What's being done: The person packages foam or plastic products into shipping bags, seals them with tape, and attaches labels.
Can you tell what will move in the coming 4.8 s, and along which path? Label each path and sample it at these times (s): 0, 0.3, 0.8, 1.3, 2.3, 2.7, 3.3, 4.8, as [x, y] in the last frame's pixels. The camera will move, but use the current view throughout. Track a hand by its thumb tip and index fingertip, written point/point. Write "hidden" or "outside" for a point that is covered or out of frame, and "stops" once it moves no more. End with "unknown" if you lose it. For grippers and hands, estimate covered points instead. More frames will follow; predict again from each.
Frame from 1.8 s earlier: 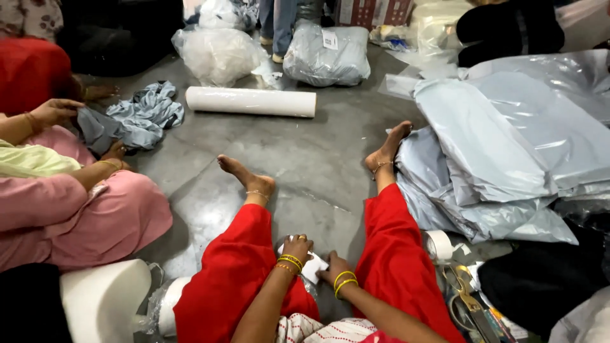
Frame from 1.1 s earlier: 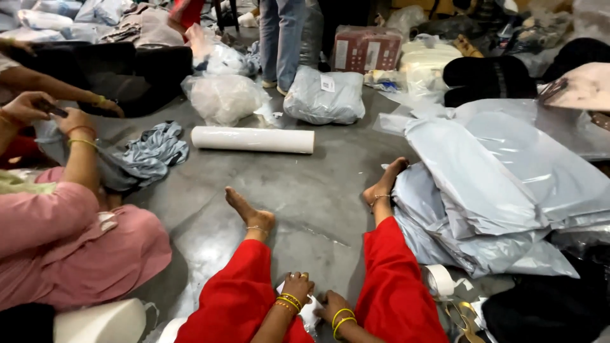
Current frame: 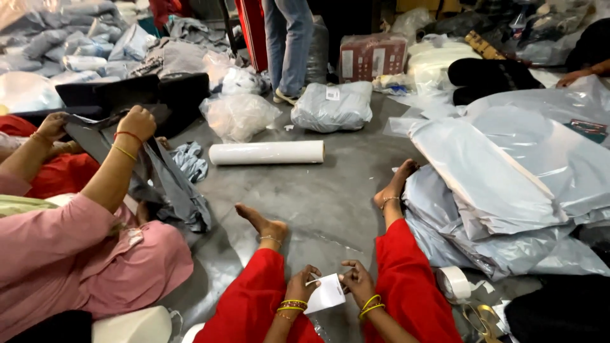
white shipping label with QR code: [325, 293] [327, 285] [344, 283] [349, 282] [371, 323] [388, 302] [337, 273] [348, 276]
filled grey shipping bag: [510, 167] [510, 167] [510, 167] [510, 167] [510, 167] [510, 167] [510, 167] [375, 303]
left hand: [320, 285]/[317, 275] [320, 275]/[317, 265] [337, 270]/[335, 260] [341, 269]/[342, 269] [368, 298]/[370, 305] [372, 311]/[363, 322] [331, 295]/[341, 302] [342, 305]/[345, 296]
right hand: [339, 276]/[343, 264] [335, 268]/[334, 261] [356, 254]/[364, 263] [378, 259]/[372, 250] [368, 289]/[370, 285] [390, 258]/[391, 256] [467, 242]/[456, 240] [488, 325]/[480, 319]

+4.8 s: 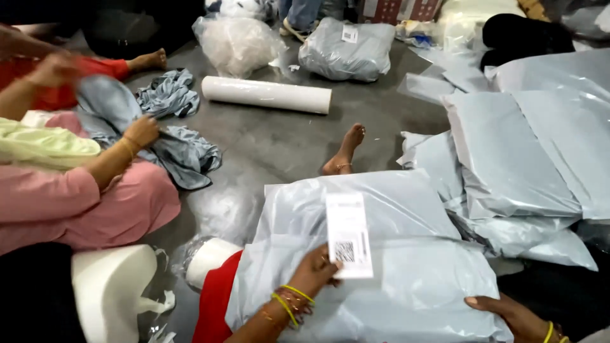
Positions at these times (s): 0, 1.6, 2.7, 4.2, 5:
white shipping label with QR code: [349, 235] [362, 256] [368, 237] [362, 226] [362, 226]
filled grey shipping bag: [367, 262] [348, 235] stops
thin white tape roll: [444, 255] [444, 255] [444, 255] [436, 229] [402, 247]
left hand: [338, 262]/[341, 253] [363, 290]/[366, 275] [357, 336]/[376, 265] [403, 259]/[389, 212] [396, 249]/[392, 250]
right hand: [472, 299]/[462, 289] [357, 248]/[356, 221] [493, 258]/[494, 272] [468, 242]/[454, 225] [450, 228]/[432, 241]

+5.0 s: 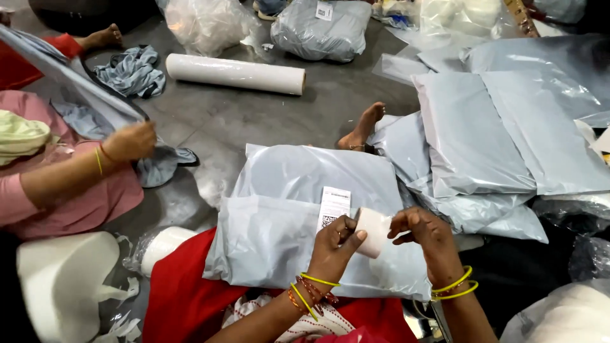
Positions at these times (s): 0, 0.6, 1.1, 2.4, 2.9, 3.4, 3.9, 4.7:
thin white tape roll: [370, 232] [382, 252] [380, 260] [174, 210] [116, 296] hidden hidden hidden
brass-handled scissors: [438, 317] [438, 317] [438, 317] [411, 201] [421, 218] [431, 253] [441, 291] [441, 291]
left hand: [363, 234]/[360, 236] [385, 265]/[380, 240] [379, 268]/[377, 229] [187, 233]/[193, 215] [250, 232]/[235, 198] [354, 241]/[347, 205] [341, 234]/[340, 202] [340, 233]/[335, 200]
right hand: [415, 212]/[398, 226] [426, 208]/[426, 209] [425, 211]/[429, 207] [426, 189]/[421, 184] [408, 214]/[411, 197] [385, 219]/[395, 191] [475, 189]/[484, 167] [583, 210]/[550, 188]

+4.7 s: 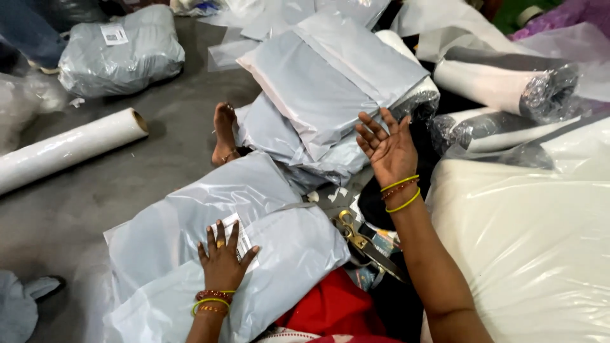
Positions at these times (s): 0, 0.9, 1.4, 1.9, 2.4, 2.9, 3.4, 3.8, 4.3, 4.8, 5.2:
right hand: [409, 118]/[382, 111] [399, 121]/[371, 114] [433, 101]/[414, 102] [524, 75]/[539, 61] [526, 82]/[506, 88] [492, 126]/[490, 125] [464, 140]/[469, 132] [465, 138]/[467, 133] [464, 140]/[465, 134] [363, 156]/[358, 145] [315, 232]/[310, 227]

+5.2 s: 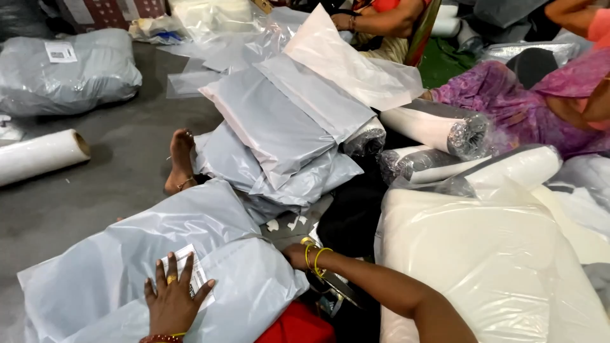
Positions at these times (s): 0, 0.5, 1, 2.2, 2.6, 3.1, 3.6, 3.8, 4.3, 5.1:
clear tan tape roll: hidden hidden [295, 207] [265, 241] [265, 241] [258, 242] [245, 261] [229, 262] [253, 284] [196, 335]
left hand: [212, 281]/[188, 254] [214, 281]/[189, 254] [210, 280]/[186, 254] [211, 277]/[183, 251] [212, 278]/[184, 250] [209, 263]/[186, 242] [207, 264]/[229, 247] [202, 269]/[226, 251] [229, 303]/[211, 277] outside/[175, 301]
right hand: [279, 260]/[274, 255] [278, 258]/[270, 253] [292, 197]/[288, 186] [261, 235]/[254, 228] [263, 236]/[256, 229] [278, 212]/[264, 190] [258, 213]/[230, 215] [248, 276]/[220, 235] [264, 246]/[264, 242] [200, 278]/[199, 274]

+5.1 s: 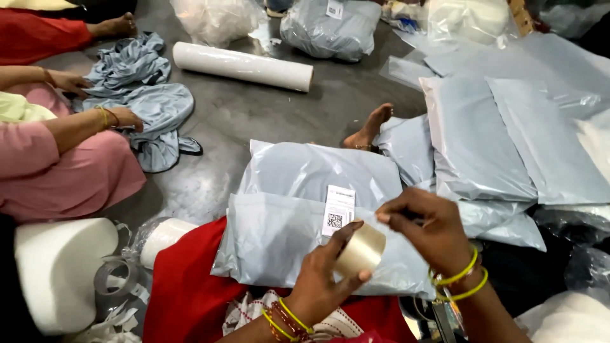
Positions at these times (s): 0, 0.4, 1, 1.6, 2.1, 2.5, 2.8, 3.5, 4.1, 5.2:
clear tan tape roll: [359, 252] [355, 257] [335, 261] [349, 300] [334, 263] [328, 247] [333, 260] [323, 300] [318, 299] [315, 286]
left hand: [371, 275]/[358, 219] [353, 239]/[352, 228] [330, 217]/[330, 222] [360, 250]/[373, 248] [327, 262]/[319, 226] [349, 285]/[313, 229] [349, 277]/[317, 218] [331, 292]/[330, 279] [322, 295]/[321, 286] [321, 262]/[322, 261]
right hand: [385, 216]/[386, 212] [360, 230]/[359, 217] [462, 225]/[433, 155] [361, 257]/[356, 251] [356, 249]/[352, 236] [338, 242]/[333, 234] [339, 212]/[336, 207] [330, 168]/[329, 162] [336, 169]/[335, 154] [322, 242]/[315, 222]

